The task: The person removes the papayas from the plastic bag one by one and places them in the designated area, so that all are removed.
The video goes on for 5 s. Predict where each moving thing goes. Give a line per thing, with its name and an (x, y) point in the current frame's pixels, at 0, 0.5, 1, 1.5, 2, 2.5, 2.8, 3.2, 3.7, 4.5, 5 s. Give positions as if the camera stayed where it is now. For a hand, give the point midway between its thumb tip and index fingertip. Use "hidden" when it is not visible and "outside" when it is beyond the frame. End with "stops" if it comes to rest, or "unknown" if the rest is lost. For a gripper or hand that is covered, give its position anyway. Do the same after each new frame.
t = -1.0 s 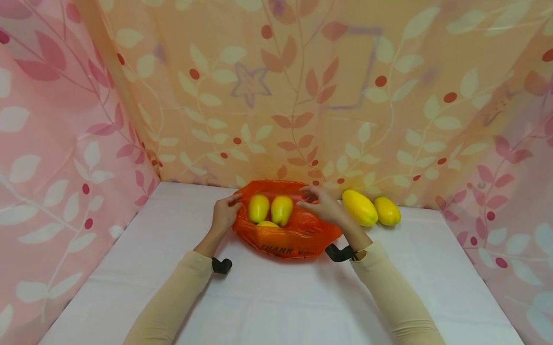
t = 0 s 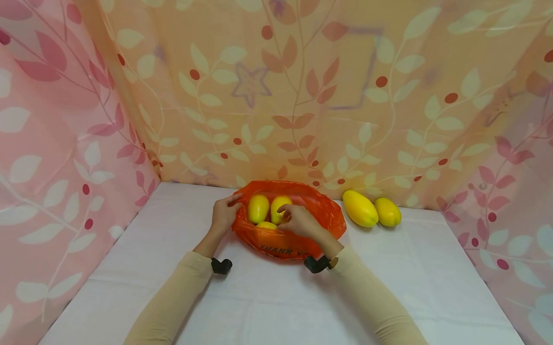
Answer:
yellow-green papaya: (267, 226) (267, 226) (264, 231) (265, 231) (268, 226) (273, 221) (280, 219) (282, 216) (292, 211) (318, 198) (339, 192)
right hand: (275, 222) (266, 229) (262, 234) (263, 233) (266, 226) (271, 220) (276, 214) (278, 211) (288, 204) (317, 191) (337, 185)

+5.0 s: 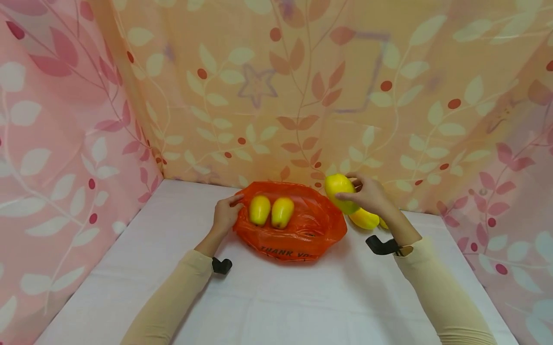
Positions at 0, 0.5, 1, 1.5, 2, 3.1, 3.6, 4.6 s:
yellow-green papaya: (342, 194) (359, 191) (373, 191) (390, 193) (404, 200) (419, 213) (417, 217) (414, 222)
right hand: (340, 186) (358, 181) (373, 182) (389, 184) (405, 191) (421, 205) (420, 210) (419, 216)

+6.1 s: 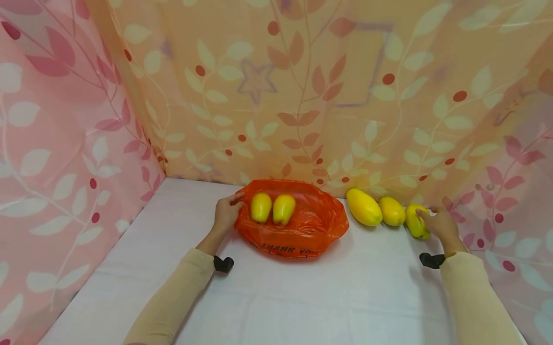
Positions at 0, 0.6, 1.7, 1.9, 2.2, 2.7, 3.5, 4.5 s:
right hand: (427, 211) (426, 194) (379, 161) (370, 160) (357, 161) (337, 164) (306, 177) (285, 200)

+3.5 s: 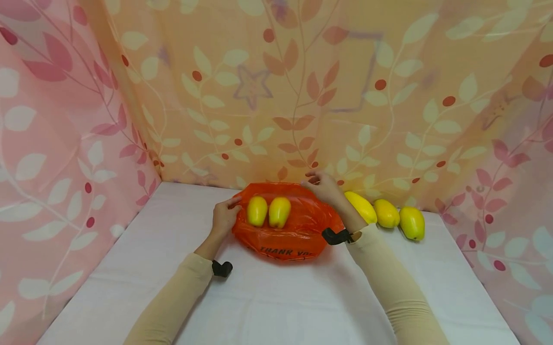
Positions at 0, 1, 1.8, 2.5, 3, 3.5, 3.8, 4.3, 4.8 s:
yellow papaya: (279, 212) (279, 212) (279, 211) (278, 212) (282, 205) (285, 201) (287, 199) (291, 197) (296, 195)
right hand: (302, 179) (281, 202) (278, 206) (276, 207) (280, 200) (284, 194) (286, 193) (290, 190) (293, 187)

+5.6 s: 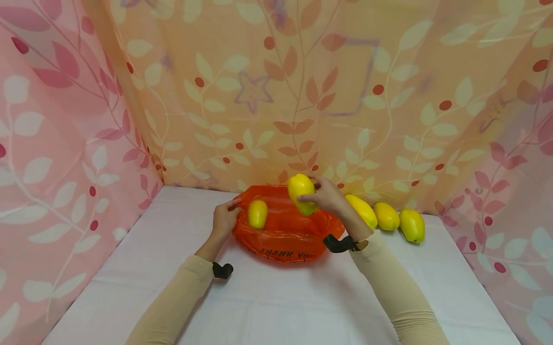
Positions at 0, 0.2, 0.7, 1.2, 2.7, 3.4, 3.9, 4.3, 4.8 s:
yellow papaya: (302, 194) (305, 193) (313, 194) (325, 197) (360, 209) (365, 228) (367, 238) (368, 242) (368, 244)
right hand: (300, 186) (303, 186) (311, 186) (323, 189) (359, 200) (364, 221) (365, 233) (365, 237) (365, 240)

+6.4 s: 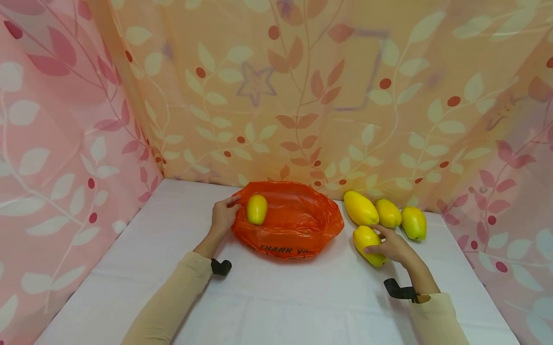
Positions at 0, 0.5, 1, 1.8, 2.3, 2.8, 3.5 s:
right hand: (367, 239) (371, 238) (374, 236) (372, 214) (355, 202) (337, 197) (312, 195)

